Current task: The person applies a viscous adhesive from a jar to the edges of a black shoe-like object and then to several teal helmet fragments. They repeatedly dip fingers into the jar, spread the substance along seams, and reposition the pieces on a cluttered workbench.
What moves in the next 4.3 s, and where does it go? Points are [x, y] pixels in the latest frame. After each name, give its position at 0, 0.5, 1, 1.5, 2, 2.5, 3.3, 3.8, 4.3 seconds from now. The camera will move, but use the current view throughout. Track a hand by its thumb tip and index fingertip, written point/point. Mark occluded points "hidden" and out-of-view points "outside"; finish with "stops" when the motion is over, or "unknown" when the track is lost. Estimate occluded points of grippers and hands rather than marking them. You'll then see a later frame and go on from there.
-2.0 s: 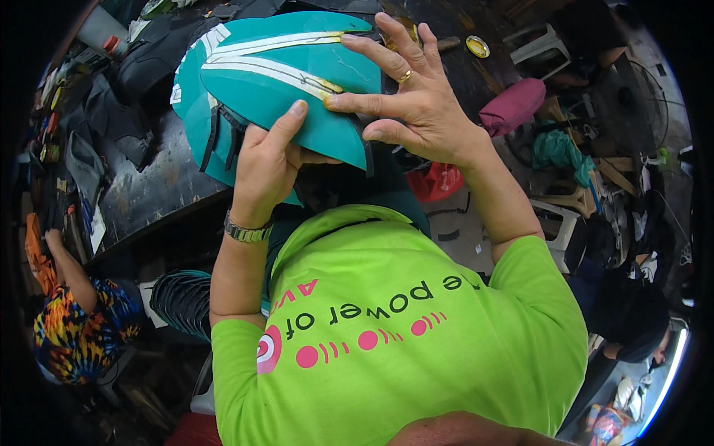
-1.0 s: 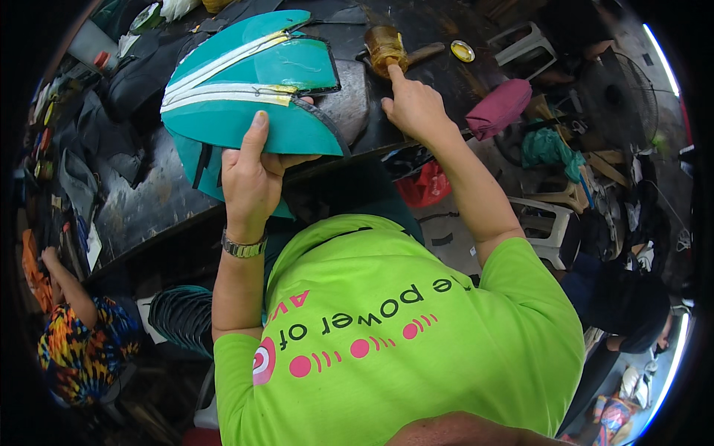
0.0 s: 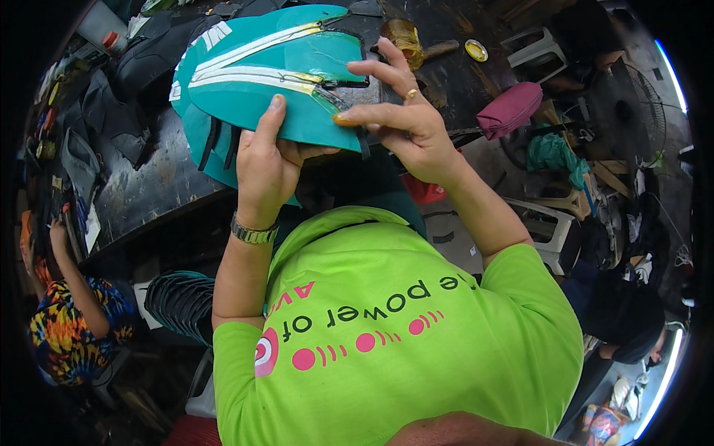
teal shoe upper with white V seams: [279, 69] [273, 53] outside outside outside hidden hidden hidden hidden
teal shoe upper with white V seams: [190, 69] [190, 69] [190, 69] [190, 69] [190, 69] [242, 47] [175, 39] [382, 172] [386, 188]
left hand: [275, 98]/[296, 80] [305, 99]/[315, 96] [293, 26]/outside [237, 120]/[209, 82] [251, 112]/[206, 80] [254, 82]/[280, 20] [123, 33]/[126, 7] [336, 144]/[328, 91] [339, 151]/[332, 96]
right hand: [380, 128]/[342, 127] [432, 74]/[506, 5] unknown

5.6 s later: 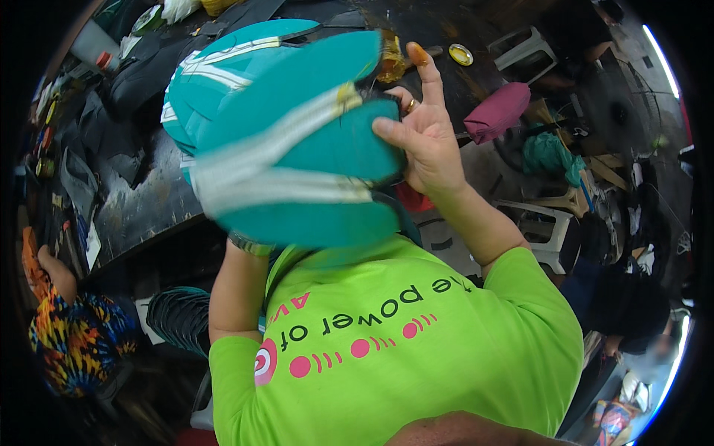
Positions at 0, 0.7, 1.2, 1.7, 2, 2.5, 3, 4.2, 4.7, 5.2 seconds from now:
teal shoe upper with white V seams: [301, 151] [260, 126] [253, 129] [264, 126] [267, 119] [260, 118] [245, 110] [233, 139] [235, 139] [227, 144]
left hand: [313, 187]/[321, 136] [277, 164]/[251, 132] [273, 164]/[274, 127] [274, 167]/[276, 129] [267, 159]/[282, 127] [259, 153]/[271, 123] [243, 145]/[244, 108] [284, 170]/[285, 155] [302, 171]/[299, 157] [297, 173]/[297, 156]
right hand: [376, 131]/[405, 52] [392, 104]/[394, 69] [397, 88]/[387, 76] [326, 147]/[304, 121] [340, 164]/[318, 139] [364, 195]/[337, 153] [355, 204]/[347, 140] [389, 108]/[392, 72] [324, 138]/[304, 97] [300, 172]/[284, 118]

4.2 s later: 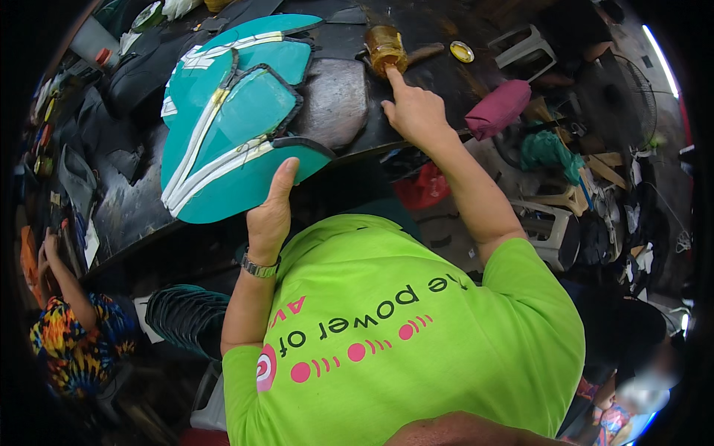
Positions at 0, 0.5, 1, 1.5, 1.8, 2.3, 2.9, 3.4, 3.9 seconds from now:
teal shoe upper with white V seams: [234, 134] [235, 135] [226, 139] [236, 142] [233, 130] [239, 128] [252, 125] stops
left hand: [286, 165]/[287, 150] [304, 166]/[300, 152] [299, 168]/[299, 151] [302, 177]/[307, 156] [293, 179]/[297, 169] [305, 181]/[301, 167] [314, 183]/[311, 161] [310, 187]/[300, 157] [290, 188]/[285, 148]
right hand: [391, 104]/[394, 68] [328, 132]/[307, 92] [303, 166]/[287, 112] [298, 181]/[277, 146] [377, 99]/[377, 78] [384, 104]/[389, 74] [331, 161]/[299, 133] [330, 176]/[304, 153] [340, 193]/[308, 167]

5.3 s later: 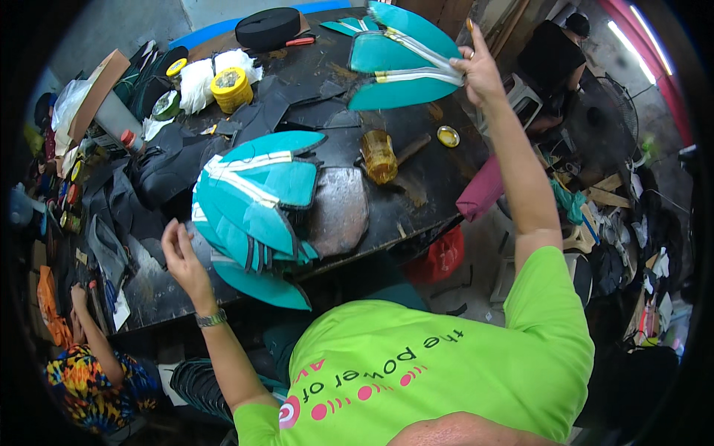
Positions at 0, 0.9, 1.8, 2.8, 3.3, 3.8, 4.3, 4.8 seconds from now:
teal shoe upper with white V seams: [404, 58] [362, 36] hidden hidden hidden hidden hidden hidden
left hand: [180, 229]/[176, 218] [192, 285]/[186, 275] [185, 254]/[185, 247] [194, 243]/[194, 234] [288, 225]/[281, 199] [349, 155]/[388, 137] [361, 162]/[388, 134] [371, 163]/[391, 138]
right hand: [446, 62]/[465, 26] [389, 44]/[408, 40] [366, 155]/[358, 107] [374, 158]/[354, 124] [379, 150]/[356, 116] [409, 162]/[408, 130] [401, 201]/[389, 183] [412, 176]/[396, 163]

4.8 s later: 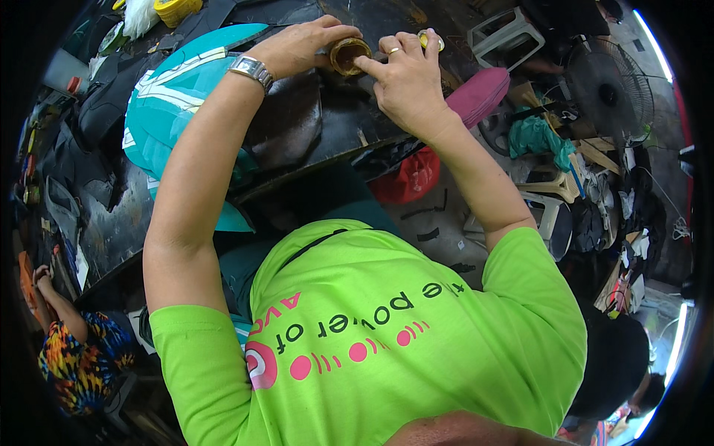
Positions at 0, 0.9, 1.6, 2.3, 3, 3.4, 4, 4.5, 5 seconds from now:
glass jar of amber glue: [348, 55] [338, 55] [344, 48] [346, 41] [347, 45] [346, 47] [357, 43] stops
left hand: [331, 62]/[357, 34] [295, 55]/[334, 24] [325, 133]/[323, 101] [369, 123]/[356, 86] [360, 142]/[353, 106] [359, 160]/[357, 125] [362, 166]/[359, 136] [349, 116]/[342, 89] [337, 89]/[331, 60]
right hand: [380, 77]/[360, 60] [376, 81]/[404, 23] [340, 57]/[341, 0] [357, 53]/outside [357, 58]/outside [353, 64]/[354, 2] [363, 47]/outside [372, 21]/outside [370, 26]/outside

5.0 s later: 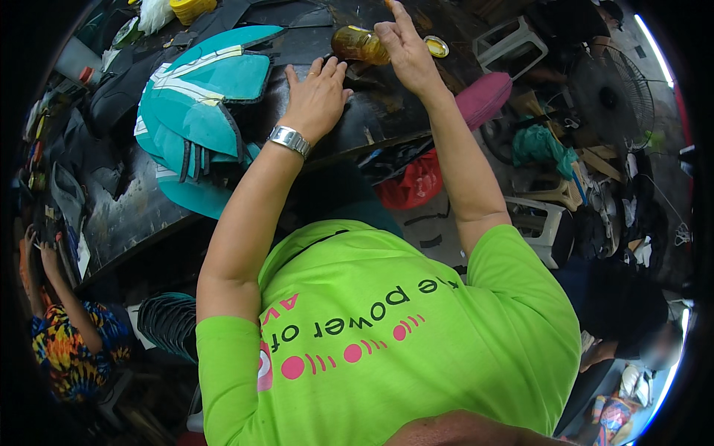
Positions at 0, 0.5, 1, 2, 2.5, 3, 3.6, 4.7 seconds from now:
teal shoe upper with white V seams: [210, 80] [210, 80] [210, 80] [210, 80] [209, 87] [279, 123] [346, 174] [336, 187]
left hand: [345, 91]/[340, 62] [336, 96]/[341, 70] [340, 94]/[337, 64] [349, 106]/[341, 75] [308, 208]/[307, 185] [223, 192]/[177, 145] [312, 132]/[316, 111] [294, 131]/[302, 107]
right hand: [378, 30]/[390, 2] [344, 49]/[375, 2] [362, 37]/[388, 0] [385, 9]/outside [262, 89]/[282, 24] [351, 92]/outside [379, 98]/[343, 81] [351, 145]/[320, 152]

